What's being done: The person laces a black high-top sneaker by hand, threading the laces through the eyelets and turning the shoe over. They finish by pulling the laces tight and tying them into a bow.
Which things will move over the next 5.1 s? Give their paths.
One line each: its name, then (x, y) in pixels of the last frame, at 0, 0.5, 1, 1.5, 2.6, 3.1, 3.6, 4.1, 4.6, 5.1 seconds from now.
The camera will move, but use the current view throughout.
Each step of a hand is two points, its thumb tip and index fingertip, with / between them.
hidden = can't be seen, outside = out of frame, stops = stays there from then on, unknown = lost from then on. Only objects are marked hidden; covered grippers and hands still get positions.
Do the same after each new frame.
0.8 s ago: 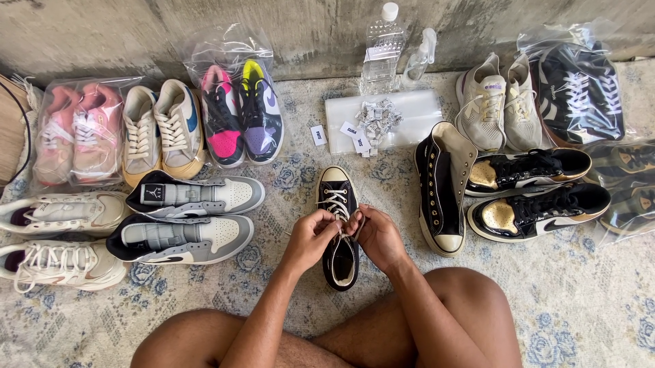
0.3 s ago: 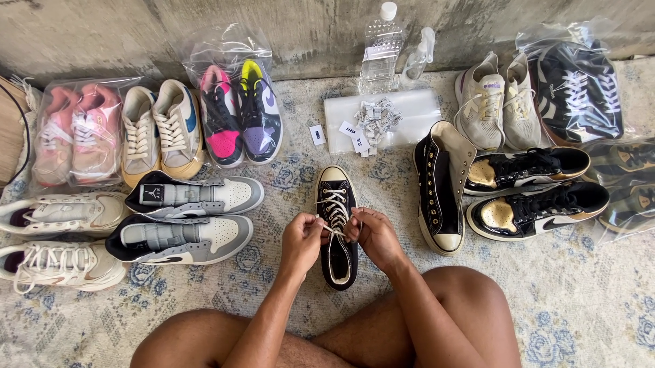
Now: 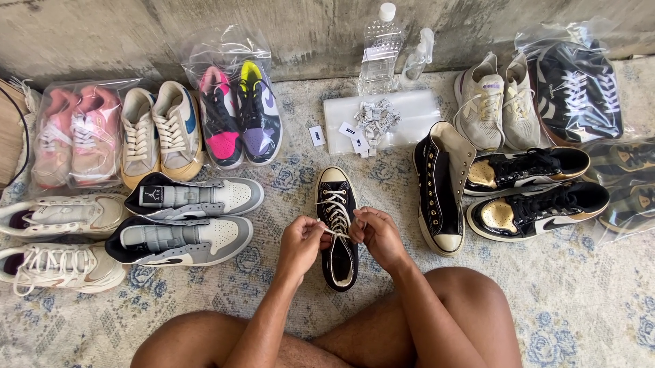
left hand: (321, 227)/(322, 229) (320, 235)/(330, 228) (328, 245)/(331, 236) (330, 232)/(327, 243) (322, 205)/(322, 217) (320, 203)/(326, 215) (323, 205)/(326, 215) (328, 213)/(336, 207) (337, 217)/(334, 204) (336, 217)/(338, 208)
right hand: (358, 210)/(363, 225) (351, 230)/(353, 235) (350, 245)/(351, 242) (356, 223)/(358, 238) (360, 204)/(361, 220) (353, 204)/(346, 216) (363, 200)/(353, 209) (350, 213)/(342, 200) (341, 220)/(346, 212) (344, 210)/(342, 214)

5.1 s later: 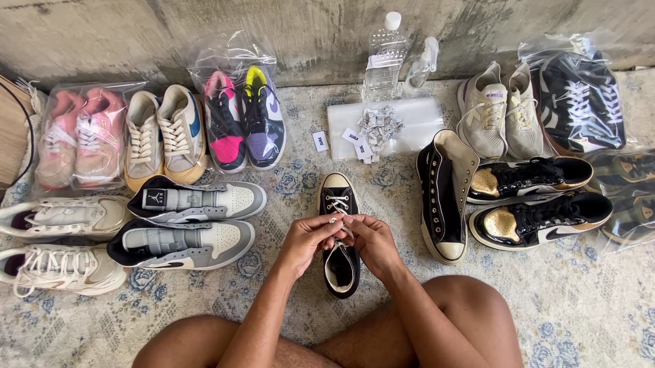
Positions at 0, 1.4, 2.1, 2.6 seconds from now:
left hand: (339, 224)/(341, 215) (341, 233)/(335, 221) (329, 224)/(334, 211) (324, 231)/(325, 225)
right hand: (346, 217)/(344, 220) (359, 210)/(354, 214) (353, 214)/(351, 215) (380, 222)/(375, 227)

